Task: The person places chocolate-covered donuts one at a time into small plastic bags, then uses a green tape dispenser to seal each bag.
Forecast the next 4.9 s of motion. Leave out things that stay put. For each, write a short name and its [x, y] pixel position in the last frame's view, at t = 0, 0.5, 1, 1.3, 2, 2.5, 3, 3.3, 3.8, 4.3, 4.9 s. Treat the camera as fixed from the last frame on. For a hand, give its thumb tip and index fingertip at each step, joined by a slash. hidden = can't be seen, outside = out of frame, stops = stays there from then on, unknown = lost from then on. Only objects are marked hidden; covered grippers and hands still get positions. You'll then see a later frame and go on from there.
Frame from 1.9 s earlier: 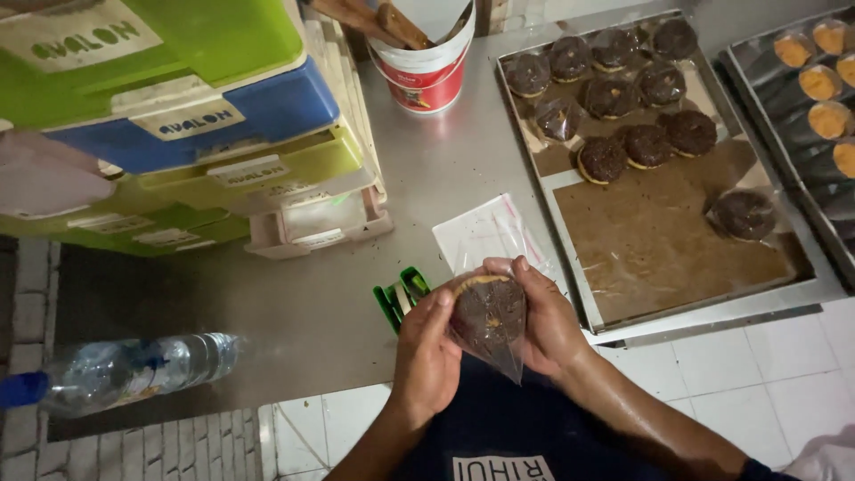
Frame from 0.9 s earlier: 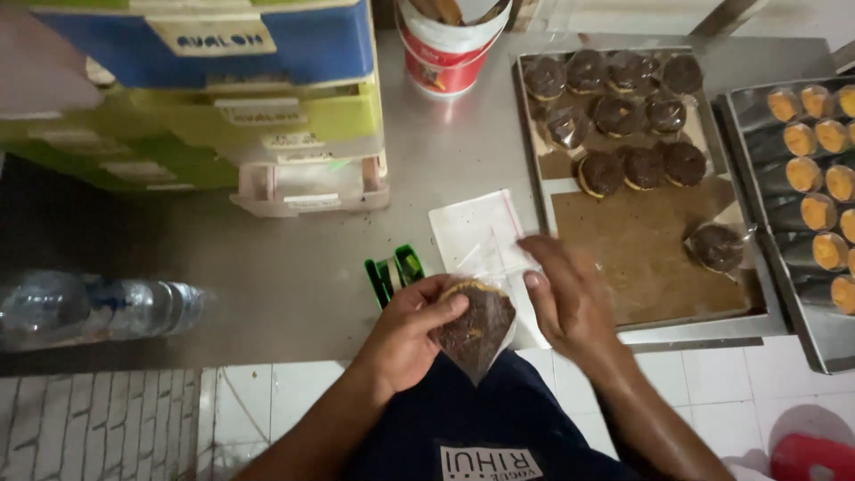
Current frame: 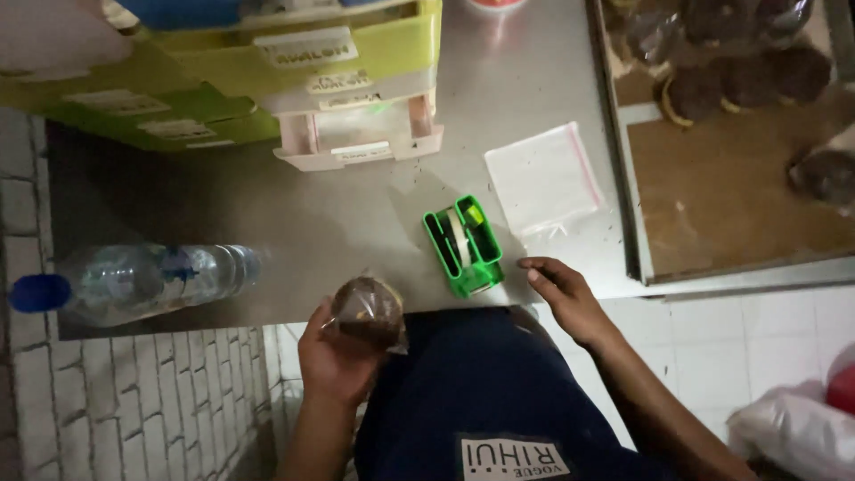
chocolate donut in a clear bag: [366, 314] [369, 313] [378, 347] [393, 415] [386, 410] [493, 257] [743, 218] [787, 201] stops
small clear plastic bag: hidden hidden hidden hidden hidden hidden hidden hidden hidden [546, 207] [596, 212]
stack of clear plastic bags: [542, 179] [542, 179] [542, 179] [542, 179] [542, 179] [542, 179] [542, 179] [542, 179] [536, 175] [538, 168] [567, 198]
left hand: [333, 298]/[361, 283] [333, 288]/[352, 283] [344, 299]/[374, 287] [377, 433]/[407, 403] [369, 461]/[385, 437] [399, 234]/[437, 210] [396, 247]/[400, 227] [457, 240]/[453, 229] [541, 211]/[534, 207] [546, 204]/[554, 191] [565, 209]/[586, 197]
right hand: [530, 271]/[518, 264] [477, 268]/[476, 276] [491, 296]/[494, 296] [513, 367]/[519, 383] [427, 379]/[463, 374] [578, 253]/[506, 228] [819, 215]/[739, 204] [834, 182]/[833, 181] [562, 257]/[551, 246] [542, 216]/[544, 212] [610, 211]/[605, 210]

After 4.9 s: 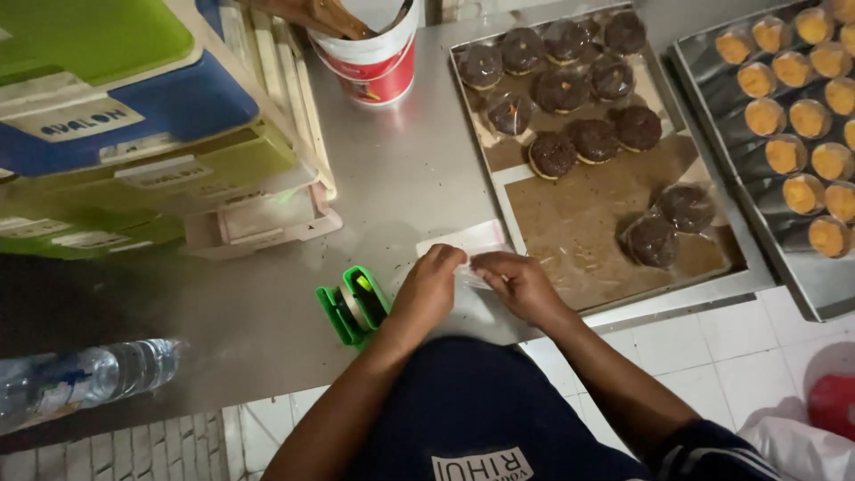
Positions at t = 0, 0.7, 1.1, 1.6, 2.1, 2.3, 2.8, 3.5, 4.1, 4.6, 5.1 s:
chocolate-covered donut: [552, 155] [552, 155] [552, 155] [552, 155] [552, 155] [552, 155] [552, 155] [552, 155] [549, 166] [549, 162] [548, 235]
small clear plastic bag: [472, 274] [425, 274] [361, 286] [376, 293] [396, 316] [398, 314] [432, 250] [373, 277] [371, 291] [384, 299] [387, 286]
left hand: [448, 274]/[464, 261] [419, 253]/[415, 239] [306, 289]/[320, 267] [361, 301]/[362, 301] [383, 327]/[374, 309] [384, 325]/[370, 285] [333, 273]/[361, 267] [317, 267]/[336, 233] [302, 270]/[320, 263] [306, 279]/[333, 262] [300, 267]/[326, 251]
right hand: [478, 273]/[475, 272] [448, 269]/[480, 212] [399, 262]/[417, 266] [422, 280]/[419, 277] [430, 317]/[421, 304] [420, 343]/[403, 276] [445, 300]/[478, 220] [581, 189]/[571, 184] [562, 185]/[564, 178] [548, 184]/[574, 161] [565, 254]/[574, 242]

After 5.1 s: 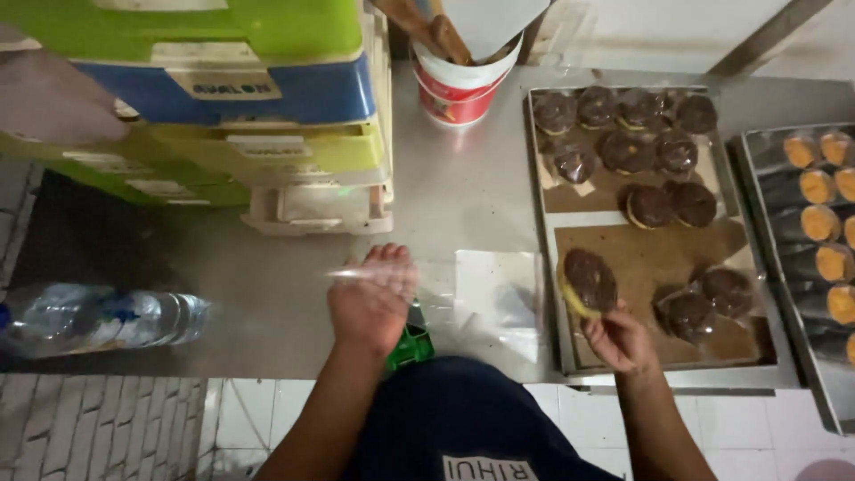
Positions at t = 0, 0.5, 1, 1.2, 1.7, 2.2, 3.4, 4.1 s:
chocolate-covered donut: [588, 282] [501, 325] [419, 276] [403, 273] [416, 318] [431, 337] [458, 323] [453, 353]
small clear plastic bag: [427, 294] [460, 304] [428, 278] [414, 275] [417, 317] [436, 333] [459, 313] [456, 350]
left hand: [351, 256]/[378, 247] [399, 264]/[425, 260] [354, 268]/[399, 238] [319, 274]/[366, 232] [365, 274]/[424, 283] [398, 300]/[429, 291] [439, 302]/[461, 288] [450, 321]/[457, 313]
right hand: [601, 303]/[614, 294] [527, 340]/[512, 299] [458, 295]/[475, 285] [508, 274]/[468, 270] [489, 296]/[488, 299] [511, 302]/[475, 274] [525, 319]/[539, 255] [496, 305]/[491, 277]

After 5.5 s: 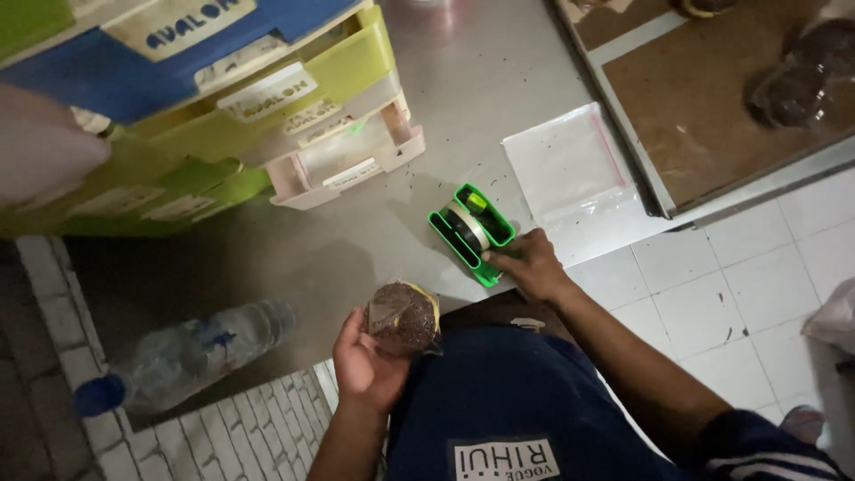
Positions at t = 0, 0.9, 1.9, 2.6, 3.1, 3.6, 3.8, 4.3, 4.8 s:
chocolate-covered donut: [402, 318] [421, 347] [518, 388] [579, 216] [705, 146] stops
small clear plastic bag: [402, 318] [417, 350] [518, 384] [579, 216] [705, 146] stops
stack of clear plastic bags: [566, 167] [566, 167] [566, 167] [566, 167] [566, 167] [566, 167] [555, 162] [557, 150] [551, 137]
left hand: [361, 308]/[390, 295] [374, 328]/[398, 291] [537, 440]/[553, 396] [514, 183]/[530, 168] [464, 235]/[463, 225] [564, 227]/[570, 217] [551, 220]/[554, 208] [554, 186]/[555, 198] [562, 184]/[564, 178]
right hand: [484, 255]/[498, 271] [532, 272]/[528, 271] [550, 360]/[578, 341] [655, 165]/[575, 180] [755, 101]/[744, 112] [588, 204]/[585, 198] [588, 207]/[581, 191] [591, 205]/[578, 202] [573, 184]/[566, 183]

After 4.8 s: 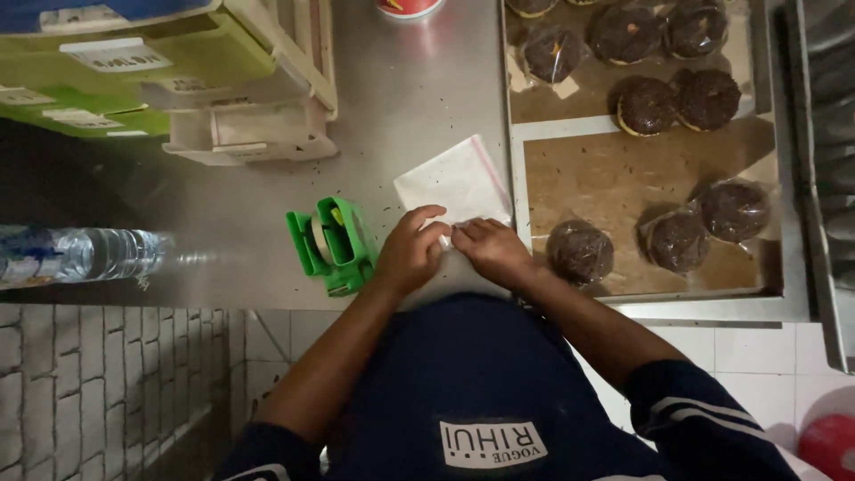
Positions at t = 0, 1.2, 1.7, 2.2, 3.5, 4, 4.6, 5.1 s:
chocolate-covered donut: [645, 106] [645, 106] [645, 106] [645, 106] [645, 106] [645, 106] [643, 98] [643, 132]
small clear plastic bag: [450, 237] [481, 229] [498, 254] [529, 214] [553, 233] [443, 204] [440, 200] [424, 197]
left hand: [441, 235]/[448, 231] [463, 218]/[466, 213] [478, 219]/[468, 204] [497, 224]/[486, 211] [471, 172]/[526, 196] [397, 174]/[422, 160] [386, 160]/[407, 161] [384, 169]/[399, 165]
right hand: [460, 239]/[457, 236] [496, 244]/[502, 216] [561, 216]/[563, 214] [586, 225]/[587, 219] [547, 298]/[617, 233] [688, 139]/[662, 128] [639, 119]/[666, 106] [651, 162]/[673, 139]

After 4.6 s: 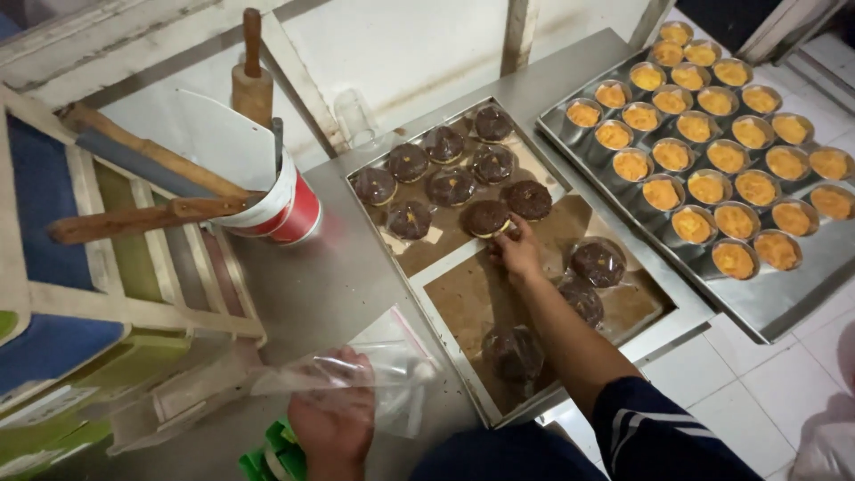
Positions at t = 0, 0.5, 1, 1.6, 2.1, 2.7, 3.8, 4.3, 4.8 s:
chocolate-covered donut: [486, 218] [491, 245] [452, 369] [369, 371] [364, 376] [398, 432] [433, 375] [415, 383] [404, 402]
small clear plastic bag: [361, 377] [353, 376] [396, 351] [397, 361] [395, 361] [439, 395] [436, 356] [415, 358] [432, 367]
left hand: [303, 366]/[317, 361] [310, 370]/[320, 361] [333, 350]/[353, 351] [320, 373]/[354, 332] [318, 382]/[350, 335] [352, 363]/[430, 364] [391, 360]/[391, 344] [406, 373]/[405, 358] [445, 386]/[428, 358]
right hand: [495, 230]/[509, 212] [518, 257]/[521, 235] [504, 370]/[484, 321] [438, 378]/[423, 365] [437, 388]/[424, 360] [447, 349]/[443, 349] [457, 314]/[425, 329] [450, 376]/[451, 306] [437, 355]/[415, 361]

